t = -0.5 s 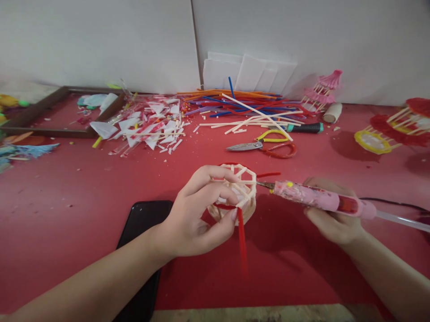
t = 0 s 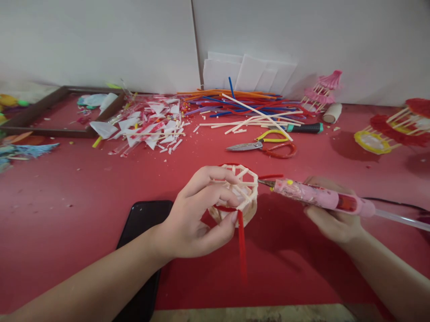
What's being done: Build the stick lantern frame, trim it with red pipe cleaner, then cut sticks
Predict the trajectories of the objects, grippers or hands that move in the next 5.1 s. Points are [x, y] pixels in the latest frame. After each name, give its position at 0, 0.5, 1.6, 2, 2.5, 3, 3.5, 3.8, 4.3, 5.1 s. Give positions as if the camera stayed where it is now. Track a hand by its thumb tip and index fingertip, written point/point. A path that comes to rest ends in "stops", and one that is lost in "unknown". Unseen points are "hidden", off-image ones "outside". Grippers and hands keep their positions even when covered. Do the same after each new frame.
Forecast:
pink hot glue gun: [322, 189] [325, 181] stops
wooden stick lantern frame: [238, 193] [235, 190] [237, 186] [237, 187] [240, 190] [244, 191] [245, 194] [245, 194] [246, 198] [247, 200]
red pipe cleaner: [241, 216] [241, 213] [249, 213] [251, 210] [255, 208] [258, 208] [259, 211] [259, 212] [261, 214] [263, 217]
left hand: [231, 209]/[238, 210] [230, 207]/[239, 205] [238, 206]/[244, 204] [239, 205]/[243, 204] [240, 210]/[245, 212] [242, 214]/[249, 216] [239, 217]/[250, 222] [237, 219]/[249, 223] [236, 226]/[252, 229] [235, 228]/[249, 231]

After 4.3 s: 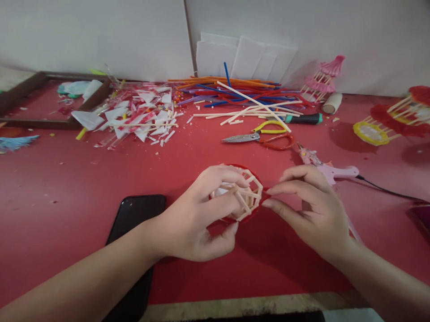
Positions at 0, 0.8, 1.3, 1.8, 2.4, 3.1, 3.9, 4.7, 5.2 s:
wooden stick lantern frame: [241, 191] [242, 194] [242, 194] [240, 195] [239, 188] [234, 189] [230, 182] [236, 188] [238, 189]
red pipe cleaner: [257, 208] [258, 211] [258, 212] [256, 214] [255, 182] [252, 188] [249, 203] [255, 207] [260, 221]
left hand: [231, 220]/[247, 223] [229, 223]/[244, 226] [232, 224]/[245, 226] [244, 237]/[250, 198] [247, 215]/[250, 200] [238, 205]/[245, 204] [234, 203]/[239, 199] [238, 208]/[244, 206] [237, 212]/[245, 209]
right hand: [267, 198]/[269, 194] [269, 196]/[268, 197] [269, 197]/[267, 197] [270, 201]/[267, 201] [265, 204]/[263, 205] [270, 223]/[253, 212] [262, 213]/[250, 208] [260, 219]/[256, 221] [265, 214]/[252, 212]

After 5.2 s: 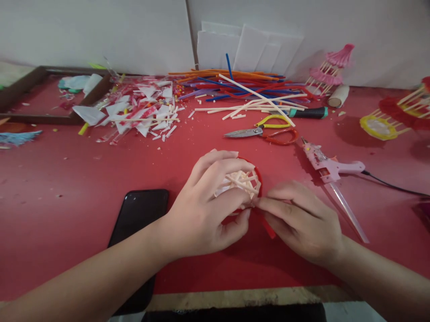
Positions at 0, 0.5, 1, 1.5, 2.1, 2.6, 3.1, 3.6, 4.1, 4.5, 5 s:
red pipe cleaner: [262, 215] [259, 208] [255, 200] [250, 197] [257, 180] [259, 178] [259, 175] [259, 177] [260, 181] [261, 184] [259, 187]
left hand: [239, 206]/[247, 203] [242, 209]/[247, 208] [244, 209]/[243, 212] [243, 209]/[241, 210] [241, 208]/[240, 210] [241, 207]/[241, 208] [240, 206]/[241, 207] [240, 205]/[243, 205] [241, 205]/[242, 201] [239, 206]/[243, 199] [240, 210]/[245, 207]
right hand: [267, 209]/[254, 206] [265, 211]/[257, 208] [260, 208]/[258, 208] [264, 212]/[252, 205] [261, 215]/[251, 198] [264, 213]/[251, 200] [266, 209]/[251, 205] [268, 209]/[250, 202] [261, 207]/[252, 200] [261, 209]/[253, 204] [258, 207]/[258, 203]

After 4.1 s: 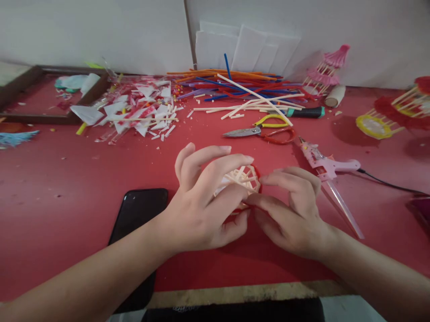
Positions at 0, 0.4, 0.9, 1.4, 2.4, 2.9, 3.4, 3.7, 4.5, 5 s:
wooden stick lantern frame: [240, 182] [241, 184] [240, 183] [241, 185] [239, 187] [235, 180] [240, 180] [235, 175] [235, 173] [240, 179]
red pipe cleaner: [259, 179] [259, 183] [258, 185] [260, 179] [257, 207] [254, 193] [260, 193] [254, 191] [252, 193] [260, 189]
left hand: [240, 203]/[241, 199] [238, 204]/[242, 197] [239, 208]/[244, 205] [244, 214]/[247, 207] [238, 204]/[243, 203] [243, 198]/[242, 199] [247, 199]/[244, 201] [241, 194]/[240, 195] [237, 193]/[238, 193] [234, 202]/[242, 206]
right hand: [259, 205]/[250, 198] [259, 207]/[252, 202] [257, 205]/[257, 201] [252, 209]/[253, 205] [254, 216]/[255, 228] [252, 208]/[246, 214] [254, 202]/[253, 208] [258, 205]/[258, 211] [260, 203]/[258, 202] [265, 202]/[259, 208]

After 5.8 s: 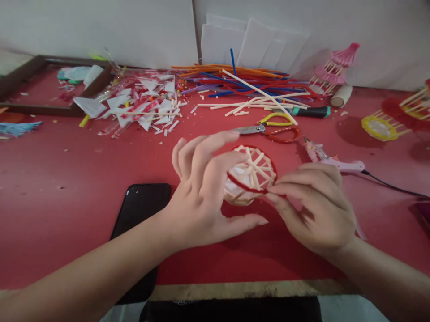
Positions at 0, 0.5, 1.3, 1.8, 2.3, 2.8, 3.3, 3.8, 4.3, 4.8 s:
wooden stick lantern frame: [249, 174] [255, 171] [262, 166] [258, 161] [253, 157] [259, 173] [260, 176] [259, 197] [261, 194] [262, 184]
red pipe cleaner: [254, 191] [251, 186] [267, 166] [267, 148] [267, 160] [269, 173] [271, 178] [264, 193] [267, 191] [275, 187]
left hand: [261, 217]/[247, 162] [251, 193]/[240, 164] [250, 188]/[254, 190] [263, 166]/[263, 162] [259, 172]/[262, 174] [259, 179]/[261, 183] [261, 181]/[264, 183] [267, 182]/[270, 187] [267, 184]/[271, 187] [271, 191]/[275, 176]
right hand: [273, 193]/[270, 193] [268, 197]/[269, 199] [285, 176]/[283, 173] [280, 155]/[276, 154] [278, 171]/[273, 173] [277, 177]/[273, 180] [283, 183]/[277, 187] [281, 195]/[278, 197] [278, 191]/[280, 178] [272, 189]/[281, 188]

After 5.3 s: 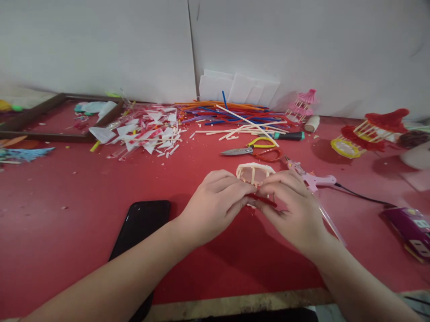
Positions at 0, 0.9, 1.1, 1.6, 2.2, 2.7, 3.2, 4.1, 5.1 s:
wooden stick lantern frame: [255, 184] [249, 185] [252, 191] [250, 195] [251, 191] [247, 183] [251, 186] [254, 181] [257, 201]
red pipe cleaner: [261, 199] [255, 188] [259, 186] [256, 186] [259, 185] [253, 182] [261, 200] hidden [269, 216]
left hand: [248, 196]/[255, 194] [239, 187]/[246, 184] [241, 186]/[246, 182] [247, 191]/[250, 187] [244, 188]/[247, 184] [242, 186]/[246, 182] [254, 202]/[259, 201] [252, 204]/[258, 211] [254, 203]/[266, 207]
right hand: [257, 197]/[258, 199] [305, 170]/[297, 194] [276, 184]/[277, 179] [269, 192]/[267, 191] [335, 156]/[309, 200] [302, 163]/[294, 190] [268, 197]/[261, 203] [266, 200]/[258, 212] [266, 205]/[265, 201]

